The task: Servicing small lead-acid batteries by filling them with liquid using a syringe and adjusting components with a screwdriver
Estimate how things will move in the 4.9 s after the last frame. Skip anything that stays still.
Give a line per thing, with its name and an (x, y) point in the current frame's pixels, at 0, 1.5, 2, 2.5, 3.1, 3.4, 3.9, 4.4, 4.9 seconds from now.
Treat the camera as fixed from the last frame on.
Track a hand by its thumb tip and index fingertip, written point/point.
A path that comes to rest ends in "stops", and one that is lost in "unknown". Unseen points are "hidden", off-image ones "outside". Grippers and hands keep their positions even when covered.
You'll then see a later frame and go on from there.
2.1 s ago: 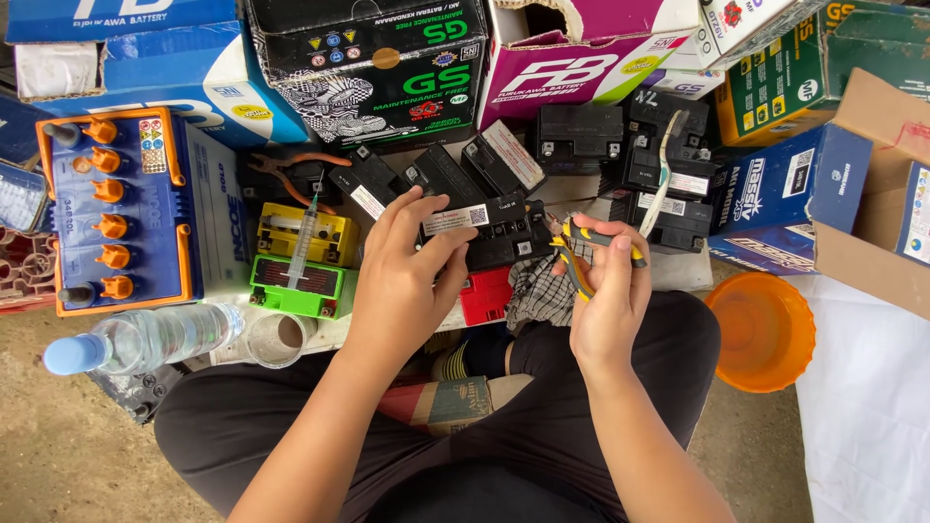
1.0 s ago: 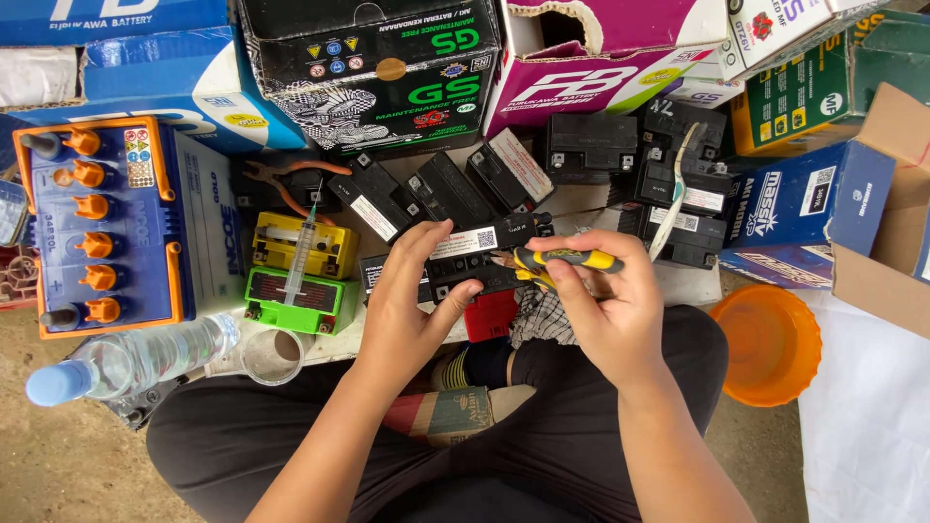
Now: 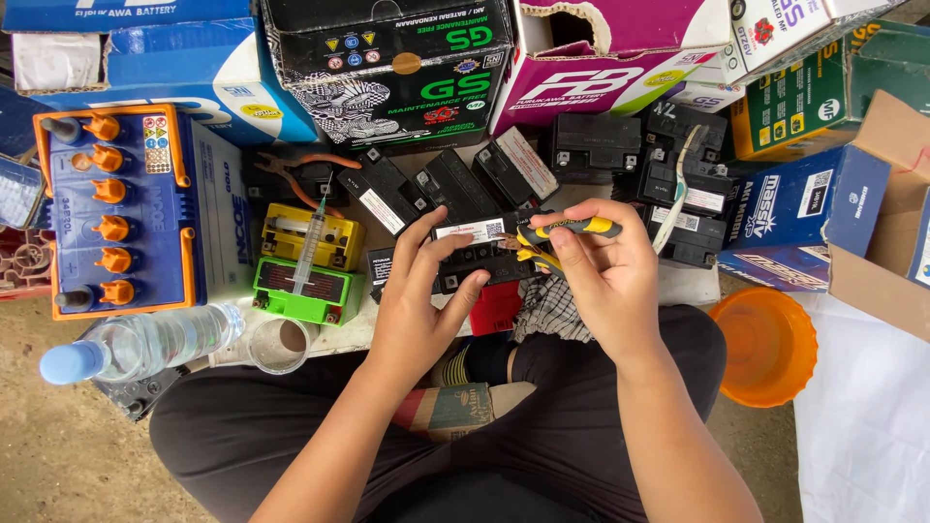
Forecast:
yellow and black pliers: (552, 238) (596, 248) (575, 249) (574, 257) (567, 257) (565, 253) (560, 251) (565, 257) (565, 257)
clear syringe with needle: (308, 250) (308, 250) (308, 250) (308, 250) (308, 250) (314, 236) (315, 233) (326, 238) (502, 290)
left hand: (487, 273)/(469, 236) (458, 245)/(458, 238) (419, 279)/(415, 271) (421, 276)/(418, 268) (416, 272)/(417, 258) (361, 253)/(351, 229) (324, 255)/(330, 232) (330, 256)/(340, 237) (478, 309)/(514, 270)
right hand: (559, 233)/(569, 215) (630, 236)/(640, 227) (586, 239)/(596, 238) (567, 247)/(572, 238) (567, 253)/(566, 231) (583, 256)/(575, 232) (567, 259)/(567, 228) (581, 263)/(584, 234) (490, 354)/(493, 344)

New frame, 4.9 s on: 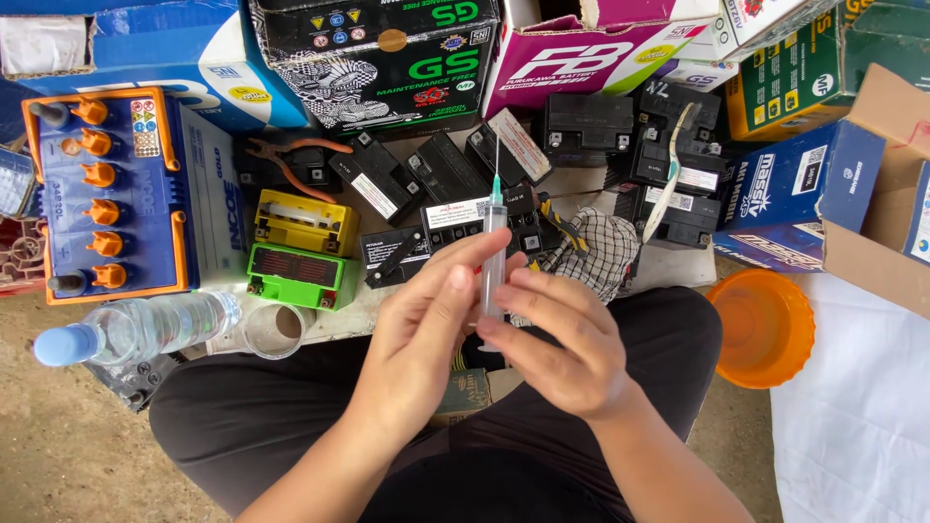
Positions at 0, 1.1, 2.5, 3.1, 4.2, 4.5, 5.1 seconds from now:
clear syringe with needle: (493, 261) (542, 176) (515, 187) stops
left hand: (466, 278)/(504, 240) (509, 214)/(525, 181) (495, 225)/(506, 196) stops
right hand: (482, 328)/(484, 317) (560, 178)/(570, 144) (524, 184)/(529, 161) (522, 172)/(533, 144) (529, 165)/(538, 142) stops

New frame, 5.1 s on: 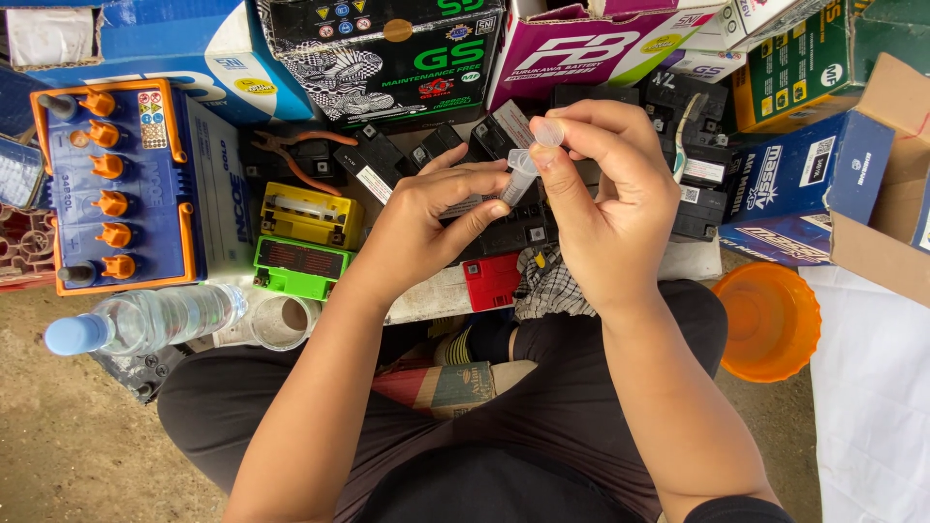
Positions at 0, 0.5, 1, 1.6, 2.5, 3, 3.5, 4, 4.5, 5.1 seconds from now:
clear syringe with needle: (525, 171) (524, 171) (521, 171) (512, 167) (548, 297) (398, 370) (355, 380) (347, 375) (344, 364) (340, 356)
left hand: (503, 215)/(510, 189) (503, 216)/(511, 186) (501, 216)/(510, 187) (498, 215)/(506, 186) (492, 409)/(470, 392) (363, 367)/(388, 342) (329, 378)/(358, 356) (320, 370)/(349, 351) (323, 370)/(353, 345) (315, 362)/(345, 343)
right hand: (532, 154)/(544, 124) (536, 151)/(549, 127) (531, 151)/(546, 123) (514, 133)/(526, 107) (572, 327)/(582, 298) (416, 406)/(406, 371) (384, 422)/(358, 374) (366, 414)/(351, 372) (365, 389)/(361, 365) (364, 386)/(358, 355)

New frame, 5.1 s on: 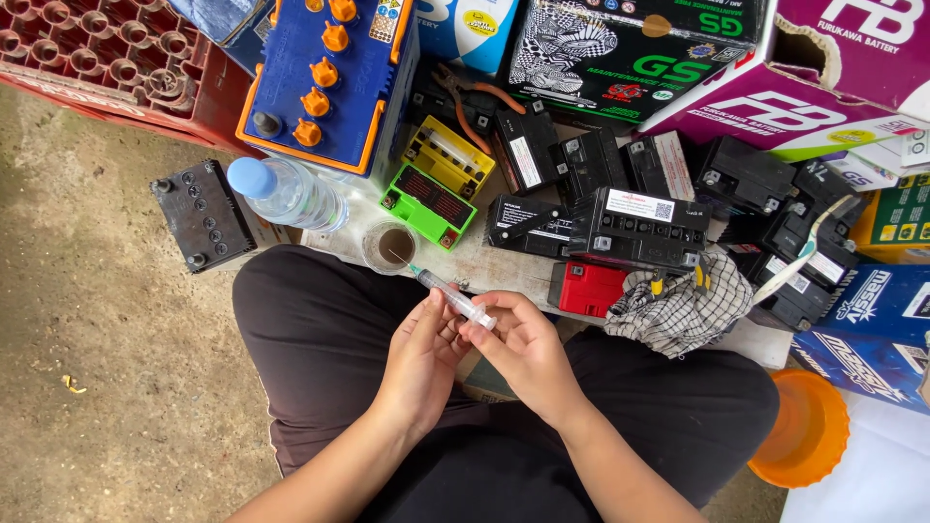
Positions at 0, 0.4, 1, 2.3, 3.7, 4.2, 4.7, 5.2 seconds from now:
clear syringe with needle: (456, 299) (464, 301) (476, 310) (674, 293) (792, 246) (788, 242) (774, 207) (748, 177)
left hand: (433, 296)/(459, 290) (446, 290)/(461, 307) (457, 293)/(468, 317) (575, 345)/(604, 335) (606, 359)/(601, 353) (599, 350)/(597, 343) (614, 277)/(619, 270) (705, 210)/(729, 171)
right hand: (473, 335)/(474, 305) (476, 328)/(482, 301) (493, 327)/(494, 310) (704, 349)/(731, 319) (843, 261)/(875, 237) (830, 252)/(858, 229) (795, 208)/(816, 176) (767, 148)/(781, 136)

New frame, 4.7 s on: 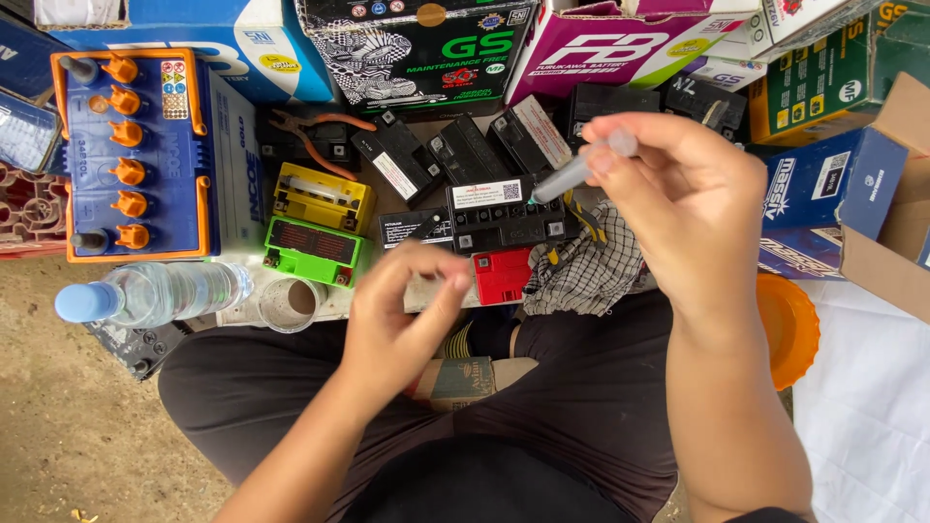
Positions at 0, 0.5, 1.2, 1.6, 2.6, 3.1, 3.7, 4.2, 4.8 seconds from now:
clear syringe with needle: (578, 170) (544, 149) (540, 137) (543, 146) (531, 162) (519, 169) (522, 163) stops
left hand: (464, 282)/(465, 274) (521, 191)/(533, 144) (523, 166)/(536, 129) (523, 172)/(543, 141) (520, 190)/(533, 165) (508, 199)/(521, 175) (514, 193)/(527, 174) stops
right hand: (597, 166)/(604, 129) (544, 118)/(552, 102) (550, 100)/(543, 73) (547, 118)/(546, 92) (529, 158)/(528, 128) (517, 174)/(510, 141) (522, 155)/(515, 128) (527, 142)/(520, 115) (529, 140)/(520, 117)

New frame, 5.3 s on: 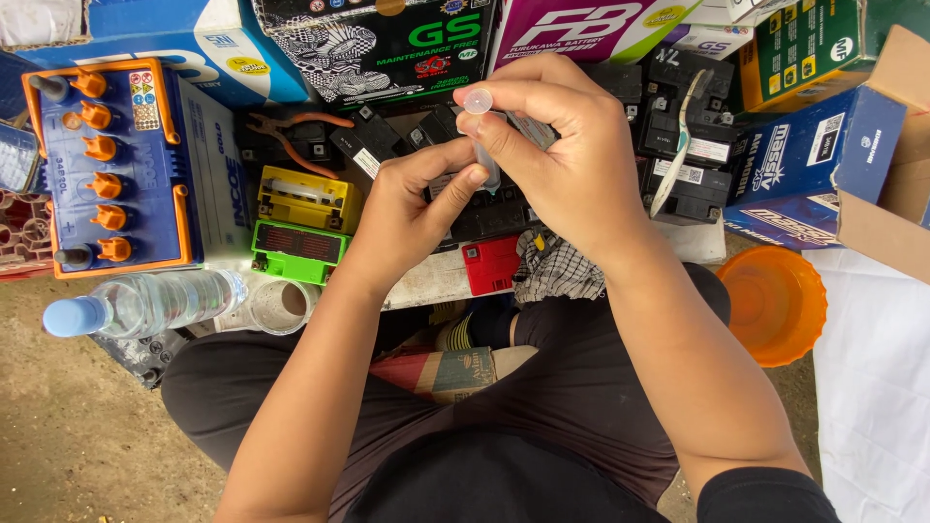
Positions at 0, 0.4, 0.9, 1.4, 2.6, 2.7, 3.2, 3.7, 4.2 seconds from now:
clear syringe with needle: (484, 148) (485, 147) (486, 148) (485, 146) (392, 331) (367, 344) (306, 363) (332, 356) (420, 330)
left hand: (479, 178)/(488, 158) (482, 175)/(488, 149) (482, 179)/(490, 153) (482, 179)/(489, 156) (349, 353)/(404, 322) (333, 357)/(383, 337) (305, 364)/(332, 366) (330, 361)/(353, 339) (397, 332)/(413, 334)
right hand: (478, 126)/(468, 102) (473, 125)/(463, 101) (475, 123)/(467, 102) (472, 119)/(467, 99) (441, 326)/(392, 362) (403, 346)/(367, 369) (305, 383)/(297, 370) (317, 407)/(319, 368) (438, 373)/(460, 347)

